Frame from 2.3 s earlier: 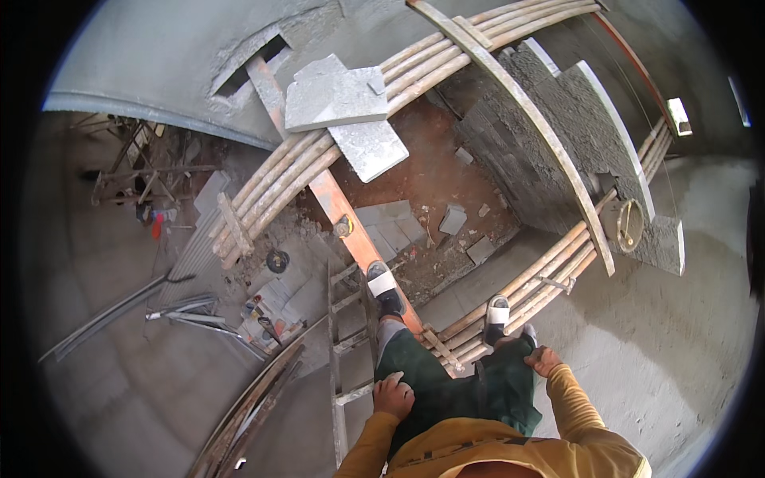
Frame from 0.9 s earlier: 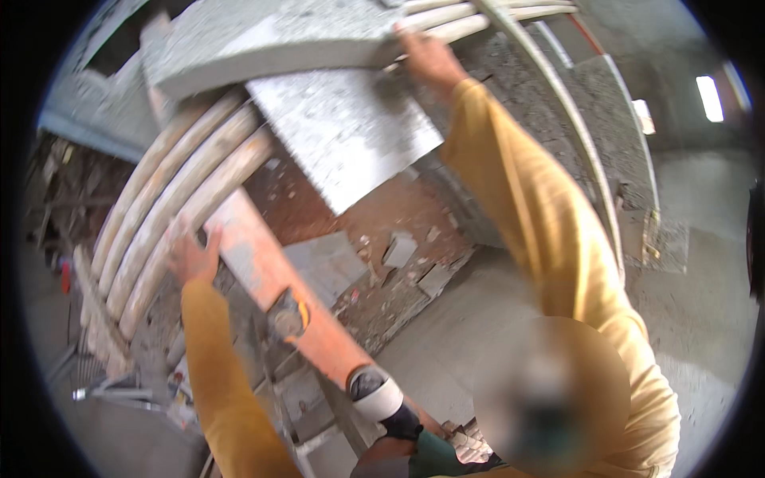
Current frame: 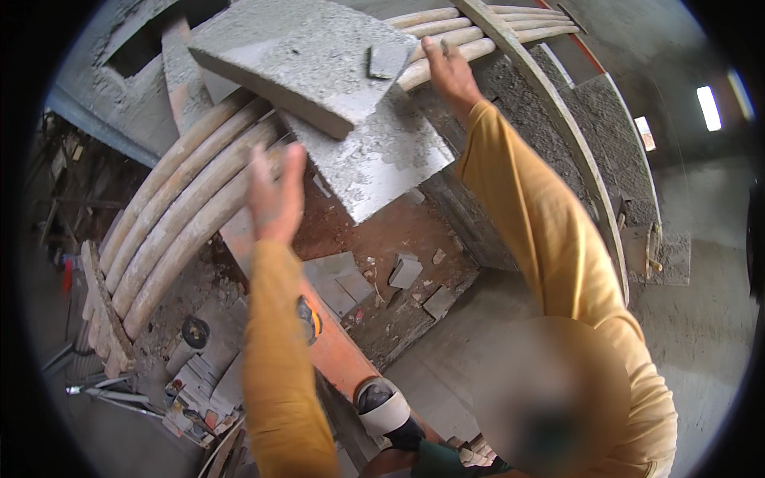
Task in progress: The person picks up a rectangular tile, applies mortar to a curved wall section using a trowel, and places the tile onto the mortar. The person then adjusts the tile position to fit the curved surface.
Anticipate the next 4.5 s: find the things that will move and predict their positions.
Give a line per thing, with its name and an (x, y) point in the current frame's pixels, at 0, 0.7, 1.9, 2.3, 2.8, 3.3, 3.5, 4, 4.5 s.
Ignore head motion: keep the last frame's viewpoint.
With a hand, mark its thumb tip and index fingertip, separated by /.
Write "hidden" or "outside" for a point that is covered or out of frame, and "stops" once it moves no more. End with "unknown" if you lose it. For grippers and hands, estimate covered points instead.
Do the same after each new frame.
large mortar-crusted white block: (380, 155) (380, 155) (380, 155) (380, 155) (339, 109) (368, 164) (391, 209) (546, 276) (575, 458)
shorter gray block with broken end: (305, 60) (307, 83) (201, 99) (211, 121) stops
left hand: (296, 149)/(255, 145) (272, 127)/(278, 130) (244, 215)/(261, 196) (290, 202)/(298, 200) (350, 179)/(330, 177) (383, 259)/(357, 242) (402, 320)/(386, 294) (488, 386)/(458, 345) outside
right hand: (426, 39)/(445, 44) (379, 61)/(402, 68) (202, 197)/(201, 134) (312, 135)/(336, 99) (419, 137)/(422, 140) (462, 213)/(451, 213) (491, 263)/(476, 245) (598, 290)/(556, 274) (614, 437)/(593, 454)

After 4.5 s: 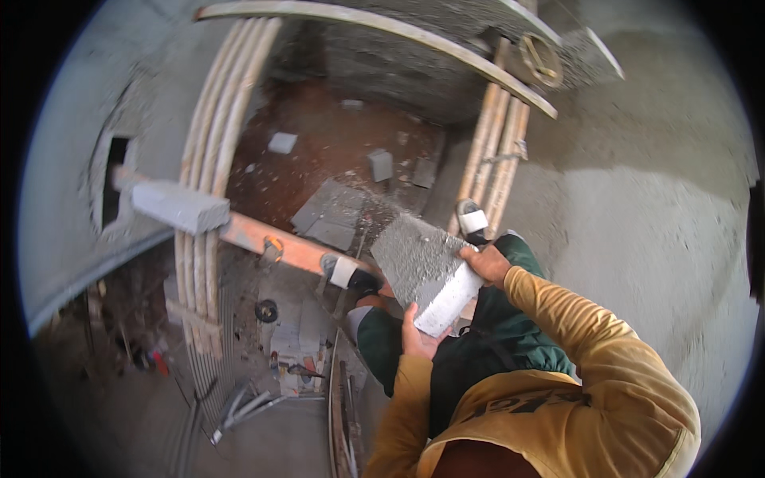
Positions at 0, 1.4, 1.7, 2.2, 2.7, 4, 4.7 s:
large mortar-crusted white block: (427, 269) (607, 153) (620, 147) (606, 114) (587, 110) (535, 95) (581, 111)
metal hatchet hammer: (507, 157) (507, 157) (507, 157) (507, 157) (507, 157) (516, 158) (574, 136)
left hand: (411, 303)/(430, 300) (582, 141)/(558, 155) (589, 133)/(570, 101) (588, 87)/(577, 71) (578, 78)/(568, 63) (600, 73)/(580, 51) (598, 93)/(579, 72)
right hand: (458, 250)/(471, 267) (611, 164)/(590, 183) (612, 148)/(593, 171) (643, 157)/(622, 160) (647, 207)/(643, 208) (496, 158)/(494, 167) (560, 146)/(554, 149)

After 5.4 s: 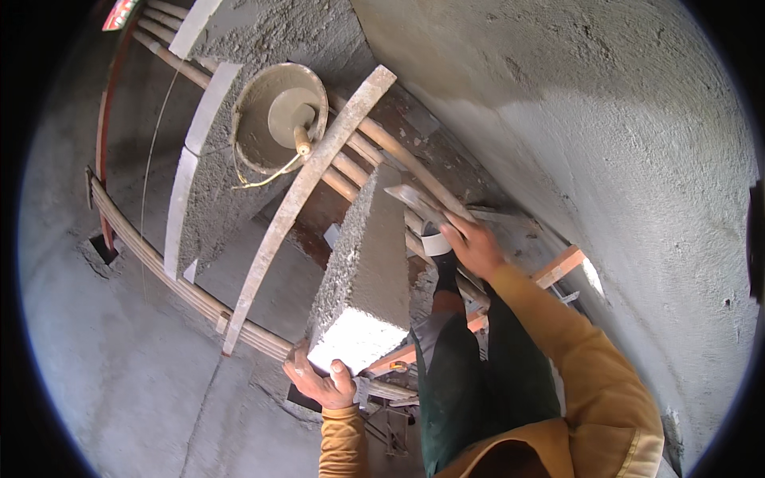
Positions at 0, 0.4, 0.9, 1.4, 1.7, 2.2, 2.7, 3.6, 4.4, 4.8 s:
large mortar-crusted white block: (361, 277) (366, 275) (369, 281) (369, 287) (362, 301) (350, 319) (352, 304) (406, 305) (386, 308) (377, 311)
metal hatchet hammer: (423, 208) (439, 255) (405, 185) (418, 170) (416, 182) (329, 232) (401, 312) (475, 344) (413, 262) (399, 313)
left hand: (337, 361)/(303, 343) (331, 364)/(298, 343) (337, 385)/(303, 360) (339, 380)/(303, 354) (341, 346)/(303, 343) (335, 346)/(346, 322) (346, 309)/(315, 334) (411, 365)/(370, 341) (397, 382)/(351, 354) (385, 388)/(340, 364)
right hand: (444, 231)/(447, 213) (461, 280)/(464, 260) (426, 206)/(425, 194) (432, 185)/(438, 182) (430, 253)/(436, 221) (367, 286)/(370, 260) (412, 353)/(423, 328) (506, 353)/(509, 335) (434, 278)/(451, 275) (423, 319)/(447, 307)

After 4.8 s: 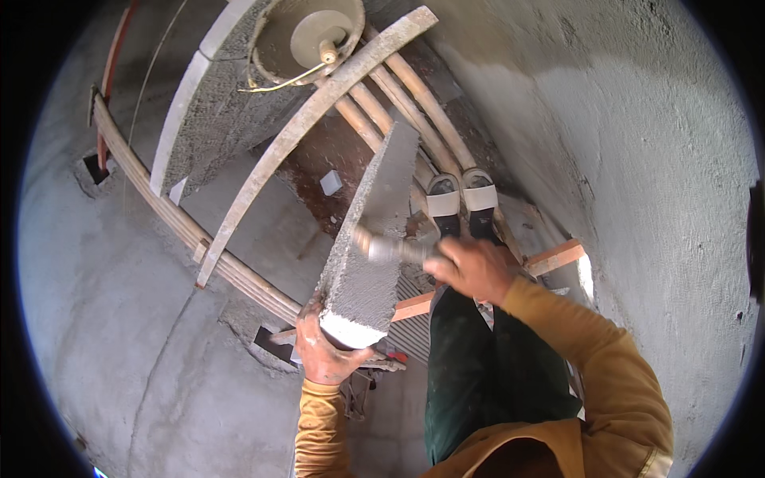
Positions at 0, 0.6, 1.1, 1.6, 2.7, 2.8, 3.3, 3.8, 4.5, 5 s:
large mortar-crusted white block: (371, 245) (362, 248) (361, 250) (363, 251) (362, 248) (361, 243) (361, 243) (360, 257) (339, 259) (374, 177)
metal hatchet hammer: (397, 250) (423, 148) (434, 148) (408, 159) (420, 230) (424, 319) (418, 289) (405, 178) (355, 158) (418, 115)
left hand: (362, 339)/(317, 299) (358, 350)/(308, 316) (356, 355)/(296, 316) (316, 350)/(295, 329) (363, 350)/(304, 312) (364, 351)/(308, 308) (359, 341)/(311, 296) (358, 324)/(313, 272) (361, 317)/(289, 275) (384, 244)/(334, 212)
right hand: (423, 262)/(451, 256) (443, 167)/(457, 170) (443, 162)/(456, 165) (425, 170)/(440, 171) (447, 253)/(468, 251) (458, 325)/(470, 310) (432, 294)/(451, 275) (423, 208)/(441, 208) (374, 233)/(390, 199) (476, 209)/(490, 156)

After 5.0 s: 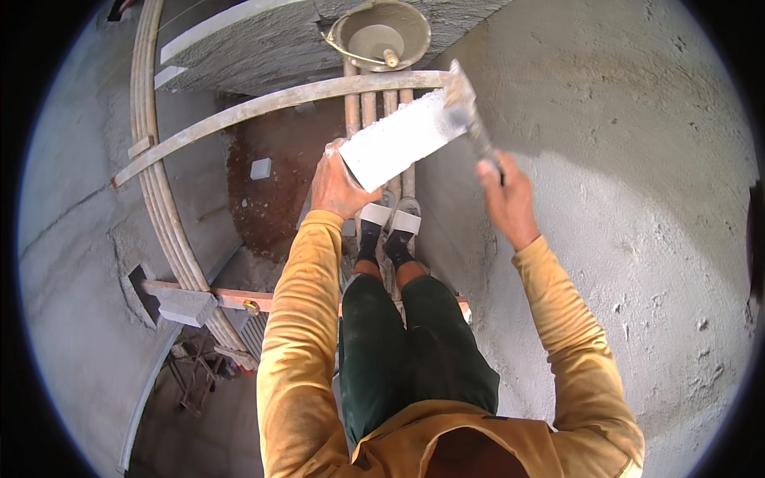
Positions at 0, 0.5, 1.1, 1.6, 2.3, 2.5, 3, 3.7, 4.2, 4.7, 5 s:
large mortar-crusted white block: (400, 140) (431, 154) (453, 171) (454, 164) (433, 181) (427, 178) (403, 176) (388, 166) (387, 168) (380, 166) (394, 173)
metal hatchet hammer: (469, 117) (498, 137) (470, 223) (450, 236) (534, 182) (516, 162) (481, 158) (482, 166) (473, 163) (473, 162) (484, 163)
left hand: (378, 185)/(355, 147) (416, 198)/(394, 146) (436, 207)/(428, 160) (433, 207)/(416, 152) (414, 221)/(397, 172) (405, 220)/(385, 170) (383, 237)/(350, 170) (386, 237)/(359, 186) (386, 247)/(355, 204) (399, 257)/(358, 204) (387, 196)/(392, 206)
right hand: (474, 167)/(483, 153) (500, 174)/(506, 177) (474, 259)/(480, 250) (478, 256)/(482, 249) (514, 200)/(516, 203) (499, 185)/(499, 193) (466, 186)/(467, 195) (466, 188)/(471, 196) (462, 186)/(468, 195) (471, 181)/(475, 195) (490, 152)/(491, 186)

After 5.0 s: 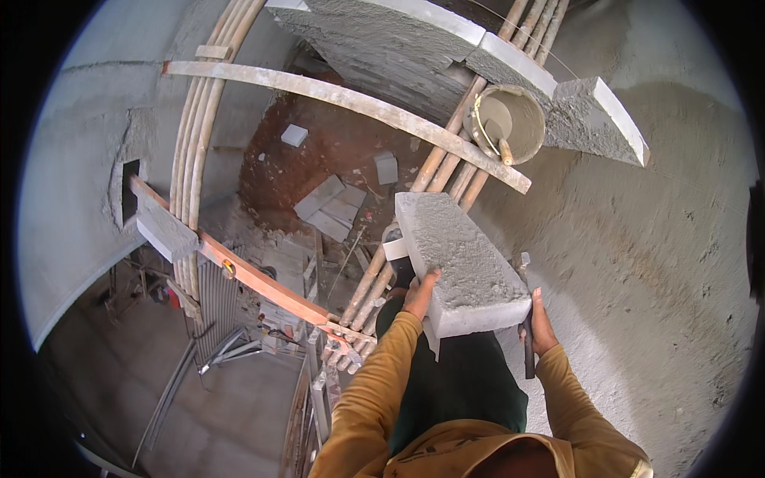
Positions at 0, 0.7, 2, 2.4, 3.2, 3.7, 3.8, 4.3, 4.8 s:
large mortar-crusted white block: (460, 265) (389, 276) (353, 108) (351, 105) stops
metal hatchet hammer: (526, 293) (482, 264) (436, 79) (426, 79) (428, 81) (424, 81) (412, 82) (297, 208) (386, 305)
left hand: (437, 274)/(429, 276) (370, 298)/(382, 290) (374, 137)/(378, 138) (372, 136)/(372, 136) (372, 135)/(369, 137) (357, 136)/(344, 144) (356, 129)/(341, 129) (291, 195)/(294, 194) (386, 296)/(389, 301)
right hand: (536, 290)/(520, 311) (481, 280)/(482, 295) (427, 91)/(438, 101) (422, 99)/(433, 94) (432, 99)/(440, 90) (430, 100)/(437, 89) (422, 104)/(426, 91) (382, 123)/(373, 114) (408, 92)/(403, 82)

